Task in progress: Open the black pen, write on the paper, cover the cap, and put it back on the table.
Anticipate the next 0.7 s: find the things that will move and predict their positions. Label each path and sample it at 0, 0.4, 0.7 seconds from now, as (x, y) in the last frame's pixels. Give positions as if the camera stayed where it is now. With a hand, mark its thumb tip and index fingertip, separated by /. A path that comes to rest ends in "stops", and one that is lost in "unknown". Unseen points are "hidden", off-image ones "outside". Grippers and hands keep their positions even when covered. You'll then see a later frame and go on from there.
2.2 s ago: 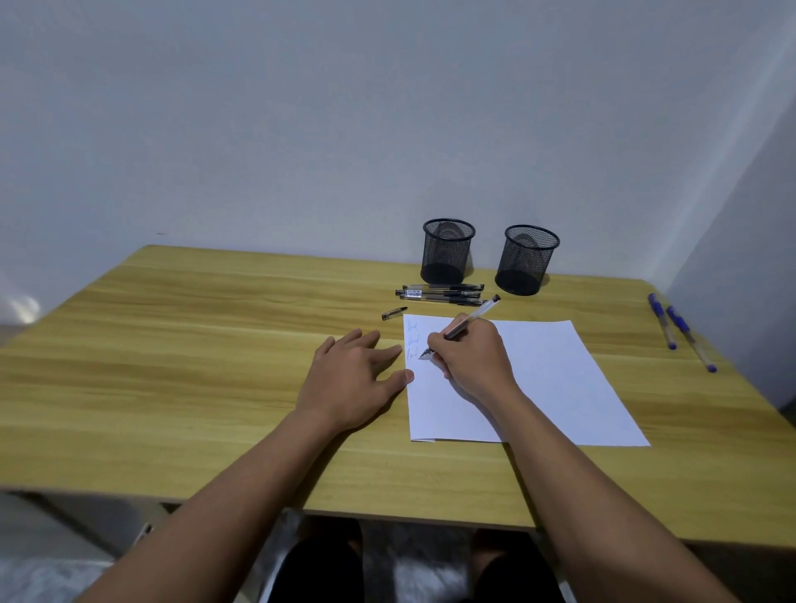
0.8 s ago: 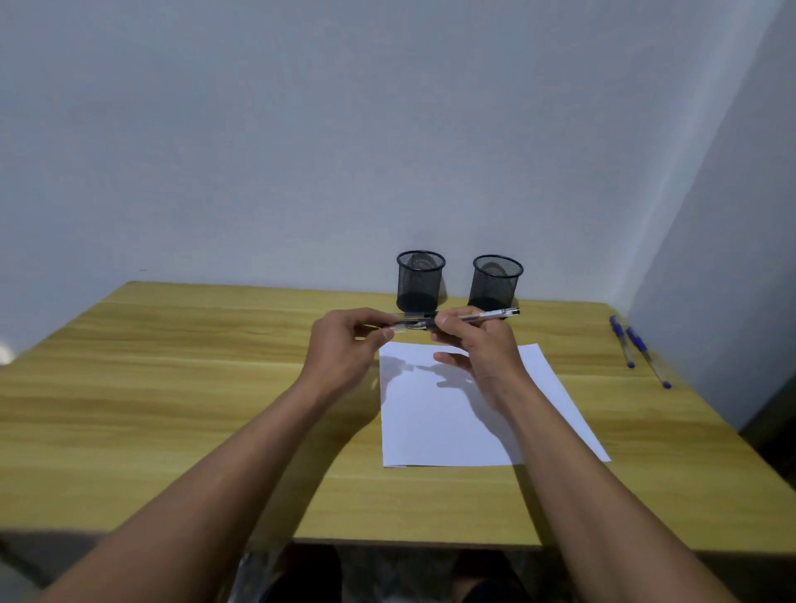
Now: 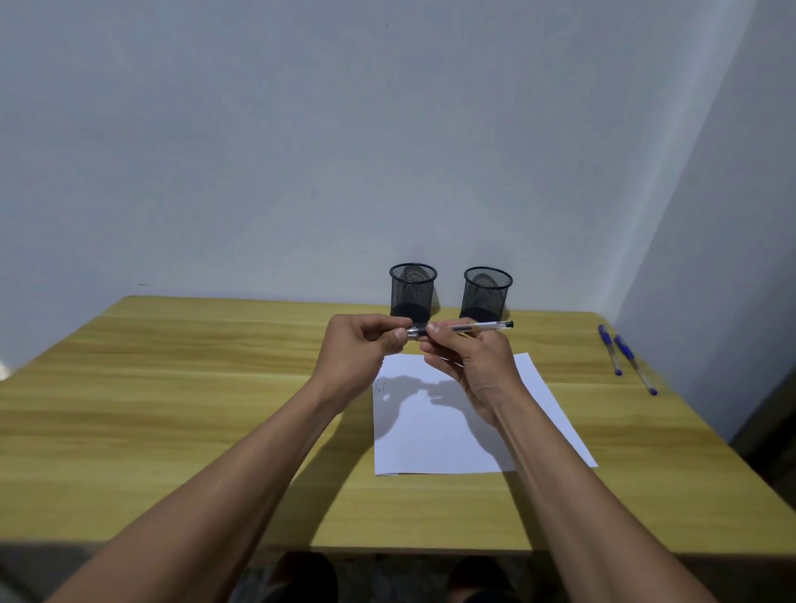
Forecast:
black pen: (463, 327) (475, 322) (480, 323)
pen cap: (413, 332) (426, 329) (439, 319)
left hand: (400, 333)/(407, 324) (413, 330)/(420, 322) (430, 317)/(440, 309)
right hand: (428, 326)/(430, 327) (448, 322)/(449, 324) (493, 331)/(496, 326)

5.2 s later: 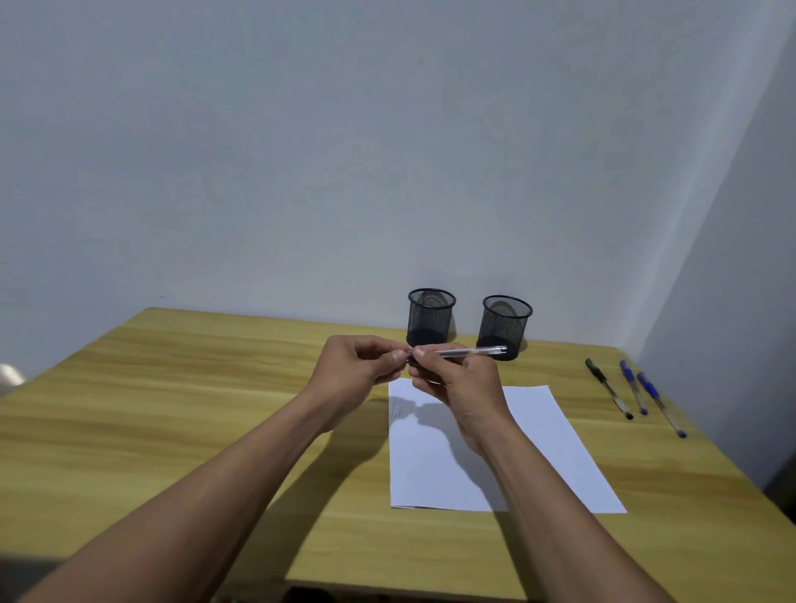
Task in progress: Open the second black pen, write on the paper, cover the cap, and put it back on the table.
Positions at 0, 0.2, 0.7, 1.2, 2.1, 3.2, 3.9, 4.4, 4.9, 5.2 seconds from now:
black pen: (458, 353) (446, 351) (440, 360) (445, 374) (437, 401) (443, 404) (452, 397) (465, 379) (476, 364) (498, 353)
pen cap: (407, 356) (396, 356) (389, 364) (371, 373) (374, 384) (374, 384) (374, 384) (378, 378) (400, 358) (430, 355)
left hand: (401, 355)/(405, 352) (391, 355)/(395, 353) (383, 363)/(387, 362) (366, 375)/(367, 369) (394, 441)/(381, 408) (395, 442)/(379, 410) (395, 441)/(378, 409) (375, 374)/(362, 372) (387, 358)/(393, 360) (416, 350)/(422, 351)
right hand: (415, 352)/(414, 353) (408, 353)/(406, 353) (401, 361)/(401, 363) (412, 374)/(411, 380) (406, 405)/(410, 417) (415, 409)/(418, 421) (422, 400)/(420, 410) (435, 378)/(435, 388) (445, 359)/(443, 361) (465, 346)/(464, 348)

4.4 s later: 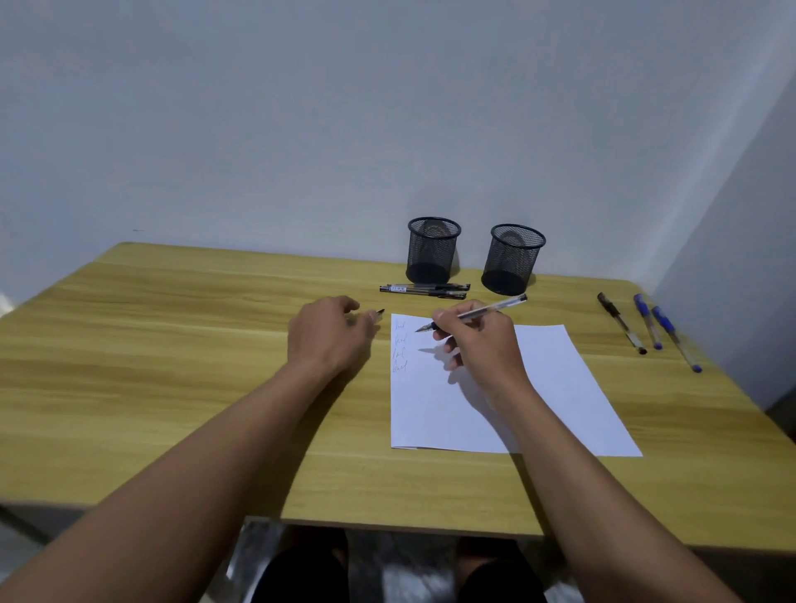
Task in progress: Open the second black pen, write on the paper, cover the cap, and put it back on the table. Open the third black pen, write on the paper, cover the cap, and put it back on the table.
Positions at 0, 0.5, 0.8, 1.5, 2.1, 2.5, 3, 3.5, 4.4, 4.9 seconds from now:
black pen: (473, 313) (486, 297) (513, 284) (542, 287) (617, 300) (645, 320) (613, 316) (610, 318) (604, 322) (604, 322)
pen cap: (377, 313) (401, 292) (434, 287) (476, 290) (573, 275) (620, 295) (597, 295) (592, 295) (583, 297) (583, 297)
black pen with barcode label: (423, 291) (423, 291) (423, 291) (423, 291) (423, 291) (423, 291) (423, 291) (423, 291) (422, 298) (426, 275)
left hand: (373, 309)/(359, 308) (386, 292)/(393, 293) (419, 281)/(425, 283) (465, 286)/(470, 285) (565, 260)/(577, 264) (591, 307)/(580, 288) (583, 321)/(570, 299) (523, 303)/(518, 288) (383, 292)/(395, 289) (388, 263)/(403, 256)
right hand: (439, 312)/(439, 324) (451, 291)/(449, 294) (475, 276)/(475, 278) (499, 284)/(502, 284) (630, 307)/(626, 310) (652, 323)/(641, 320) (623, 312)/(625, 320) (577, 294)/(577, 290) (466, 296)/(449, 294) (446, 282)/(444, 285)

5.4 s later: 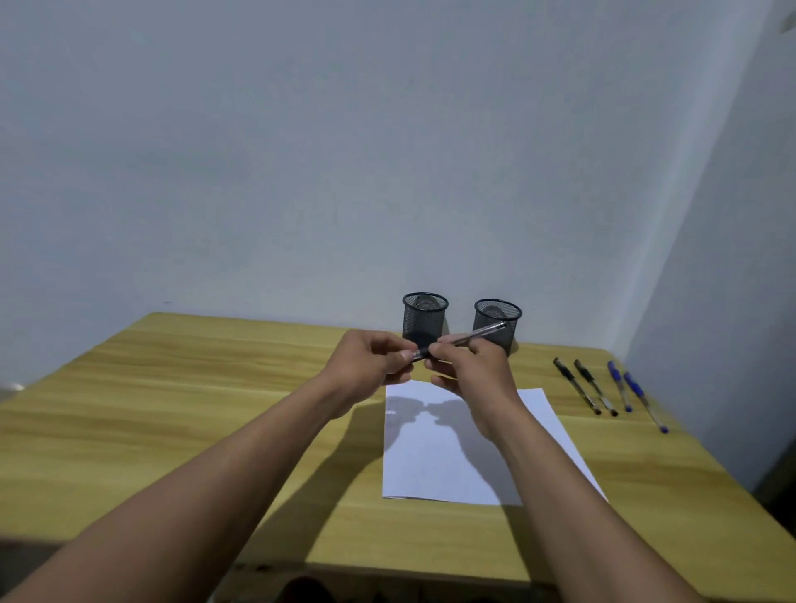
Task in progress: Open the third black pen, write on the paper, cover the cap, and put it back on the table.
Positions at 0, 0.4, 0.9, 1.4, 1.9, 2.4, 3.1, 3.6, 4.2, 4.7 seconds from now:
black pen with barcode label: (460, 339) (449, 339) (443, 340) (441, 338) (450, 354) (444, 385) (437, 407) (439, 410) (446, 398) (463, 384)
pen cap: (414, 356) (401, 348) (395, 344) (393, 344) (369, 372) (366, 377) stops
left hand: (408, 354)/(414, 354) (394, 348)/(397, 345) (388, 343)/(393, 339) (384, 343)/(387, 346) (362, 375)/(365, 370) (372, 380)/(364, 380) (386, 455)/(377, 420) (386, 457)/(377, 422) (387, 455)/(377, 423) (365, 380)/(360, 384)
right hand: (432, 348)/(436, 343) (417, 339)/(415, 344) (408, 337)/(406, 339) (409, 335)/(407, 338) (417, 354)/(416, 359) (417, 383)/(412, 393) (403, 411)/(404, 420) (406, 419)/(408, 426) (416, 404)/(415, 413) (438, 381)/(433, 389)

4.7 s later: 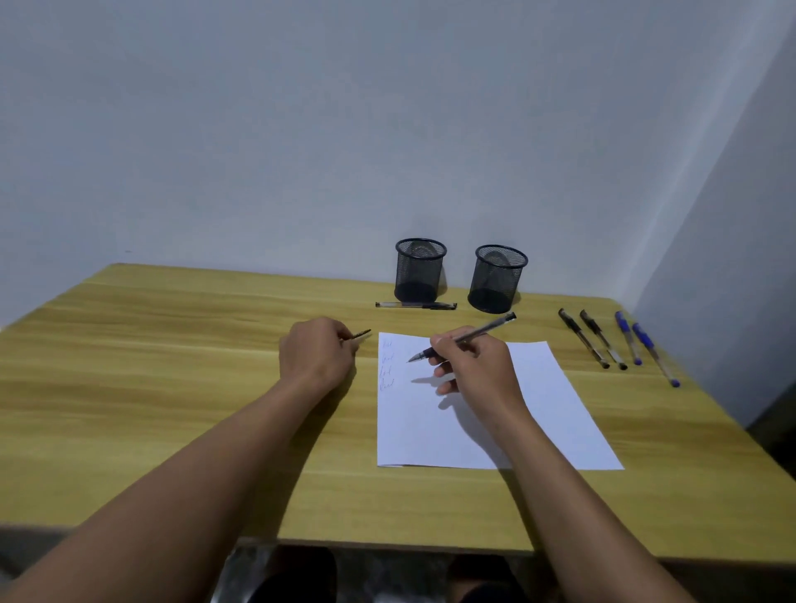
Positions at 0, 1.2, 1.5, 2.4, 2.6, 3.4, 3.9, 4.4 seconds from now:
black pen with barcode label: (463, 338) (487, 310) (494, 317) outside outside outside hidden hidden
pen cap: (358, 336) (430, 317) (444, 317) (791, 404) outside outside hidden hidden
left hand: (356, 335)/(351, 339) (417, 320)/(425, 320) (430, 316)/(439, 315) (776, 451)/(742, 459) outside/(773, 445) outside/(790, 443) outside/(788, 445) outside/(769, 447)
right hand: (438, 337)/(432, 345) (477, 309)/(480, 307) (492, 321)/(492, 315) outside outside outside outside outside

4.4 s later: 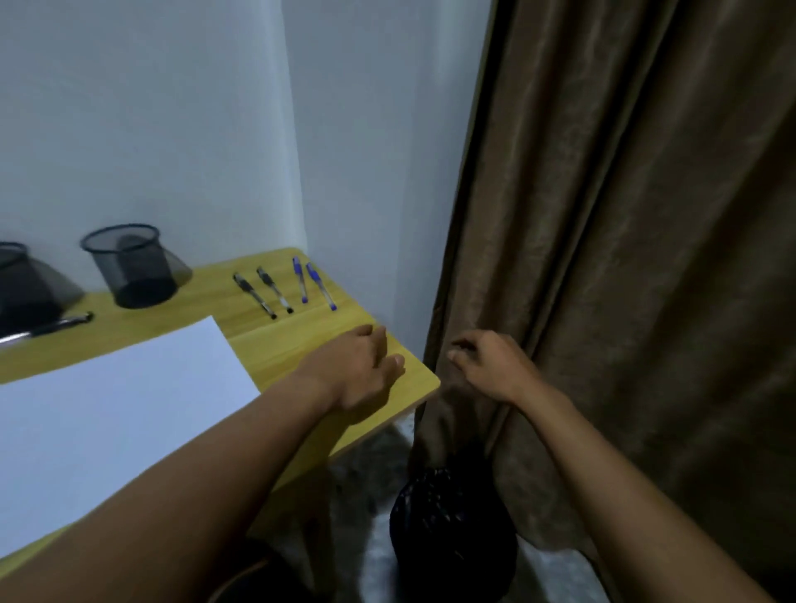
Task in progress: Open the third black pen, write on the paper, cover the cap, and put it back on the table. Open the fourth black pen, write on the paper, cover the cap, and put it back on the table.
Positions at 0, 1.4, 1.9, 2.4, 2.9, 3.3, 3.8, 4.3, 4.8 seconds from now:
black pen: hidden (0, 338) outside outside outside outside outside outside outside
pen cap: hidden (54, 322) (1, 333) outside outside outside outside stops
left hand: (402, 354)/(381, 331) outside outside outside outside outside outside outside outside
right hand: (449, 353)/(450, 342) (80, 328)/(82, 336) (20, 312)/(11, 316) outside outside outside outside outside outside

